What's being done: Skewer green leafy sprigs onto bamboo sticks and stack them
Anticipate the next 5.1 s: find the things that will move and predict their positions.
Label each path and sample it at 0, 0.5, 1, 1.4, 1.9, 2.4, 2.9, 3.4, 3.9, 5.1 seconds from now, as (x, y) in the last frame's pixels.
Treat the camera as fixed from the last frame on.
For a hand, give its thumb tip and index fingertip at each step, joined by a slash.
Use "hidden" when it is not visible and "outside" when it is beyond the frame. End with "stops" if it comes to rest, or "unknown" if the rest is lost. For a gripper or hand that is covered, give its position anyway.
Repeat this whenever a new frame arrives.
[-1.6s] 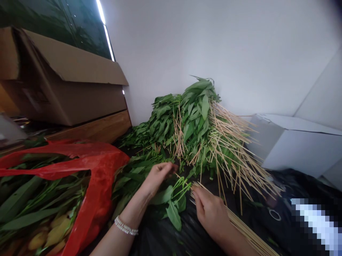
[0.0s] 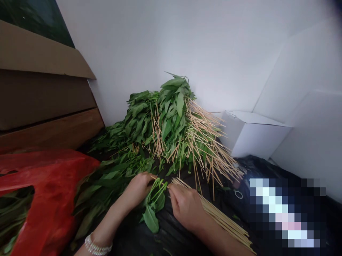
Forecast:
bamboo skewer with leafy sprigs: (166, 186) (169, 182) (170, 181) (170, 180) (169, 182) (169, 182) (169, 183) (168, 184) (162, 193) (169, 182)
green leafy sprig: hidden hidden hidden hidden hidden hidden hidden hidden (141, 185) (139, 197)
left hand: (156, 183)/(162, 183) (158, 173)/(158, 170) (158, 173)/(158, 169) (157, 172)/(157, 169) (154, 171)/(157, 168) (156, 174)/(157, 170) (156, 175)/(157, 169) (156, 177)/(157, 179) (150, 168)/(153, 165) (154, 171)/(156, 168)
right hand: (173, 192)/(169, 193) (176, 189)/(173, 192) (177, 188)/(173, 190) (177, 189)/(173, 190) (176, 190)/(170, 187) (176, 190)/(170, 189) (177, 191)/(170, 188) (177, 192)/(169, 189) (171, 200)/(164, 201) (177, 190)/(171, 189)

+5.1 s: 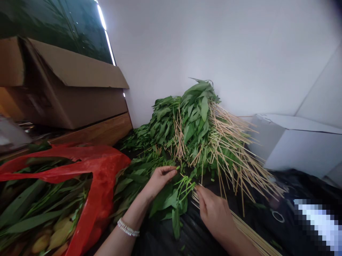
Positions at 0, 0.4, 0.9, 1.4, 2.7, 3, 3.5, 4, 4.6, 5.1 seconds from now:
bamboo skewer with leafy sprigs: (193, 186) (193, 186) (193, 186) (192, 188) (188, 195) (192, 187) (192, 184) stops
green leafy sprig: hidden hidden hidden hidden (165, 185) (165, 191) (168, 190) stops
left hand: (179, 172)/(179, 169) (181, 174)/(181, 172) (181, 173)/(183, 173) (179, 178)/(180, 176) (167, 163)/(167, 162) (175, 170)/(175, 167) (180, 173)/(179, 170) (181, 173)/(179, 170) (181, 174)/(179, 170) (183, 175)/(181, 172)
right hand: (201, 194)/(194, 193) (201, 194)/(195, 192) (202, 194)/(194, 191) (202, 197)/(192, 191) (196, 204)/(188, 198) (202, 197)/(193, 191) (201, 195)/(193, 188) (201, 195)/(193, 188) (201, 195)/(195, 191) (202, 196)/(195, 192)

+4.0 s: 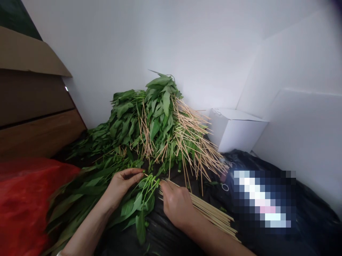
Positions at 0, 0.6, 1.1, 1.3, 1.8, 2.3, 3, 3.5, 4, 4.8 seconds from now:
bamboo skewer with leafy sprigs: (158, 181) (158, 181) (158, 182) (158, 184) (158, 186) (158, 185) (158, 185) (157, 186) (147, 203) (151, 196)
green leafy sprig: (131, 196) (133, 195) (131, 198) (130, 200) (128, 204) (130, 205) (131, 207) (129, 210) hidden hidden
left hand: (144, 175)/(144, 172) (145, 175)/(144, 172) (147, 175)/(146, 172) (141, 175)/(144, 174) (143, 177)/(144, 177) (147, 178)/(148, 179) (149, 183)/(151, 182) (145, 177)/(151, 177) (130, 175)/(134, 173) (132, 171)/(135, 167)
right hand: (166, 192)/(159, 187) (167, 191)/(160, 189) (167, 192)/(161, 190) (167, 193)/(158, 188) (168, 194)/(158, 187) (168, 193)/(159, 188) (168, 194)/(158, 189) (164, 193)/(156, 190) (155, 208)/(148, 205) (158, 201)/(153, 202)

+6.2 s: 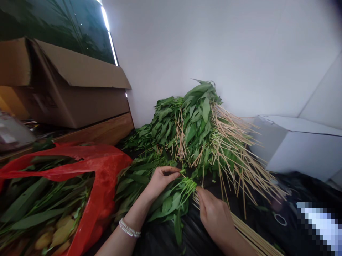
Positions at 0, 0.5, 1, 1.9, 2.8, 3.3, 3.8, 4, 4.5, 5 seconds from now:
bamboo skewer with leafy sprigs: (194, 186) (195, 186) (194, 187) (187, 199) (194, 187) stops
left hand: (181, 174)/(181, 172) (184, 178)/(183, 174) (181, 176)/(181, 174) (177, 172)/(182, 184) (177, 174)/(178, 167) (179, 177)/(180, 171) (179, 177)/(179, 171) (180, 178)/(180, 173) (181, 177)/(180, 176) (183, 179)/(181, 179)
right hand: (204, 196)/(195, 190) (203, 197)/(195, 191) (204, 199)/(194, 191) (195, 209)/(188, 197) (203, 198)/(194, 191) stops

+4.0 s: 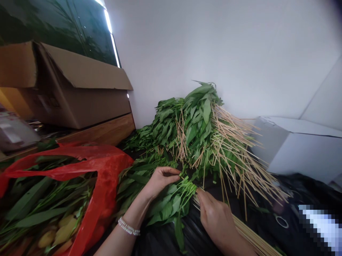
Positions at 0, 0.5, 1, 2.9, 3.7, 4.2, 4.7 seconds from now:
bamboo skewer with leafy sprigs: (195, 188) (194, 189) (194, 189) (183, 148) (217, 108) (217, 110) hidden
left hand: (181, 179)/(181, 174) (182, 178)/(181, 177) (183, 180)/(182, 180) (181, 191)/(183, 183) (180, 191)/(184, 185) (182, 188)/(186, 184) (163, 160)/(165, 160)
right hand: (204, 199)/(195, 191) (204, 200)/(195, 192) (204, 200)/(194, 192) (216, 165)/(203, 154) (219, 111)/(222, 109) (225, 131)/(214, 125) (225, 199)/(221, 206)

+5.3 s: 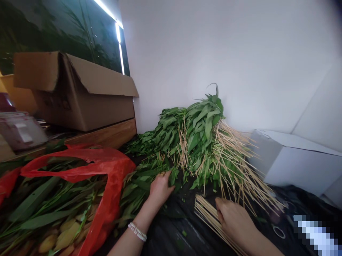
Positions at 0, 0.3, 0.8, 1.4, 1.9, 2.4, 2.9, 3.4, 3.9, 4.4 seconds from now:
green leafy sprig: (173, 176) (173, 177) (176, 187) (179, 191) (179, 184) (178, 183) (181, 187) stops
bare bamboo skewer: hidden (222, 210) (228, 210) (219, 201) (220, 201) (217, 202) stops
left hand: (172, 186)/(171, 171) (164, 186)/(169, 172) (168, 169)/(169, 170) (191, 199)/(193, 194) (185, 180)/(186, 181) (185, 177)/(187, 177) (189, 182)/(193, 180) (189, 181)/(190, 181) stops
right hand: (225, 208)/(219, 211) (223, 209)/(219, 213) (227, 205)/(219, 205) (210, 195)/(205, 193) (211, 194)/(206, 190) (210, 196)/(204, 191) (208, 197)/(201, 190) stops

